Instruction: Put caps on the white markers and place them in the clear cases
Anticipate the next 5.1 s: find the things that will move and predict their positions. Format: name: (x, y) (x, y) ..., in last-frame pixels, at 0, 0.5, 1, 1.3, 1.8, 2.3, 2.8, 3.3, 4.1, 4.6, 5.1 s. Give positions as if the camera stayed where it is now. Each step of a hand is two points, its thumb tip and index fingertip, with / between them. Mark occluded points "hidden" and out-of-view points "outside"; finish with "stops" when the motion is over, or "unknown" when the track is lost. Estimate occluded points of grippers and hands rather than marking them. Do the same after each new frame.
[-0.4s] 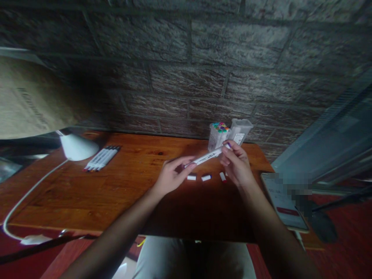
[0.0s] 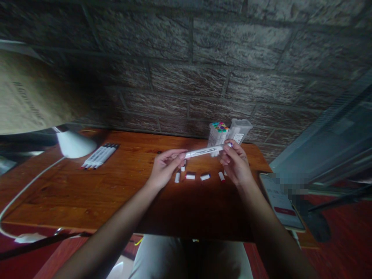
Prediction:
white marker with purple end: (205, 151) (199, 154) (204, 163) (250, 112) (228, 128) hidden hidden hidden hidden hidden hidden
white marker cap: (224, 146) (218, 155) hidden hidden hidden hidden hidden hidden hidden hidden hidden
clear case full of markers: (218, 136) (218, 136) (218, 136) (218, 136) (218, 136) (218, 136) (217, 138) (233, 129) (250, 135) (253, 136) (255, 138)
left hand: (183, 156)/(186, 152) (180, 152)/(183, 151) (183, 153)/(189, 148) (180, 149)/(187, 149) (179, 148)/(186, 149) (179, 149)/(185, 149) (180, 150)/(186, 150) stops
right hand: (225, 148)/(226, 144) (215, 156)/(220, 154) (202, 163)/(201, 166) (243, 114)/(251, 107) (228, 124)/(231, 120) (229, 127)/(227, 128) (212, 133)/(227, 120) (241, 121)/(247, 106) (259, 134)/(255, 124) (265, 136)/(255, 125) (243, 133)/(237, 115)

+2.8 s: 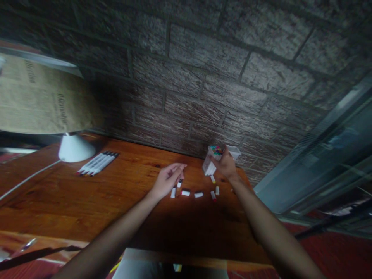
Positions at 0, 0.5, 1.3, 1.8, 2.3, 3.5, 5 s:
clear case full of markers: (213, 160) (227, 154) (239, 160) (242, 161) stops
empty clear plastic case: (233, 154) (233, 154) (233, 154) (233, 154) (228, 156) (199, 164) (199, 164)
right hand: (210, 155)/(222, 146) (234, 149)/(238, 137) (246, 161)/(244, 151) (251, 163)/(243, 152) (234, 158)/(230, 142) (204, 152)/(209, 141) (232, 160)/(221, 165)

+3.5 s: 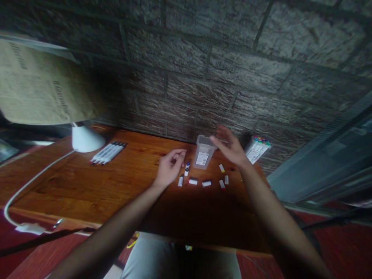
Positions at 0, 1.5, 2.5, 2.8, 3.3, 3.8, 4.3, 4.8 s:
white marker with grey tip: (115, 153) hidden (177, 155) (180, 158) (177, 157) (180, 164) (181, 168) (181, 171)
right hand: (211, 139)/(216, 127) (243, 148)/(230, 153) (198, 174)/(197, 177) stops

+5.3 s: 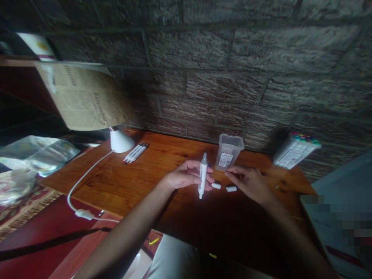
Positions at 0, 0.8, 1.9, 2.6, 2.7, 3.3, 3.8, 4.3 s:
white marker with grey tip: (203, 176) (223, 173) (247, 168) (254, 165) (252, 167) (239, 171) (264, 171) (241, 181)
white marker cap with grey end: (204, 185) (204, 185) (202, 179) (205, 160) (207, 162) (209, 163) (204, 160) (209, 164)
left hand: (200, 183)/(210, 172) (221, 181)/(221, 173) (202, 180)/(206, 176) (203, 156)/(205, 154) (205, 158)/(206, 156) (206, 160)/(207, 154) (202, 159)/(204, 151) (207, 163)/(210, 154)
right hand: (227, 173)/(224, 175) (224, 173)/(223, 173) (249, 163)/(242, 161) (235, 169)/(232, 163) (231, 169)/(229, 167) (222, 175)/(220, 174) (238, 169)/(237, 170) (221, 180)/(219, 171)

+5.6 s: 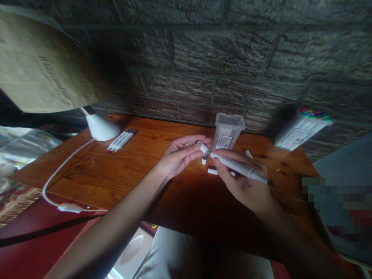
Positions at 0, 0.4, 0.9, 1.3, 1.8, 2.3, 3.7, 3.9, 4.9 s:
white marker with grey tip: (239, 167) (238, 161) (253, 158) (254, 158) (254, 158) (261, 154) (231, 168) (234, 165) (238, 166)
white marker cap with grey end: (203, 148) (197, 145) (200, 148) (201, 150) (202, 151) (195, 150) (198, 156) (193, 152) (191, 153)
left hand: (201, 148)/(205, 137) (194, 141)/(196, 132) (196, 144)/(200, 136) (199, 147)/(202, 137) (199, 147)/(202, 138) (197, 138)/(194, 148) (205, 140)/(195, 156) (199, 135)/(193, 151) (195, 137)/(194, 151)
right hand: (218, 165)/(214, 154) (219, 166)/(217, 166) (225, 162)/(224, 162) (226, 161)/(226, 161) (227, 161)/(227, 159) (234, 152)/(231, 151) (214, 166)/(209, 163) (216, 168)/(214, 168) (216, 171)/(215, 173)

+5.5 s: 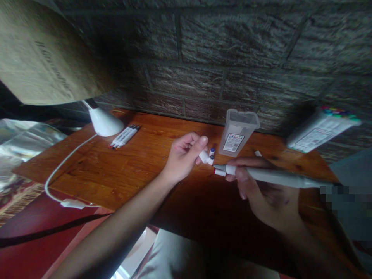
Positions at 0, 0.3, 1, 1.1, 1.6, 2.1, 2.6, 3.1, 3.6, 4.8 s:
white marker with grey tip: (272, 176) (256, 181) (267, 167) (261, 164) (253, 152) (269, 161) (240, 171) (257, 174) (242, 176) (230, 179)
white marker cap with grey end: (204, 156) (206, 157) (200, 153) (199, 152) (197, 145) (200, 154) (203, 158) (195, 151) (198, 155) (198, 156)
left hand: (208, 139)/(203, 152) (211, 141)/(211, 156) (197, 135)/(201, 151) (198, 133)/(202, 150) (197, 126)/(197, 145) (201, 129)/(197, 156) (207, 133)/(202, 157) (198, 124)/(195, 150) (202, 128)/(198, 155) (202, 129)/(193, 156)
right hand: (234, 172)/(229, 166) (223, 178)/(218, 165) (231, 170)/(227, 178) (231, 170)/(228, 174) (250, 151)/(254, 135) (245, 162)/(237, 159) (220, 175)/(214, 164) (230, 175)/(228, 165) (221, 178)/(213, 171) (216, 180)/(210, 166)

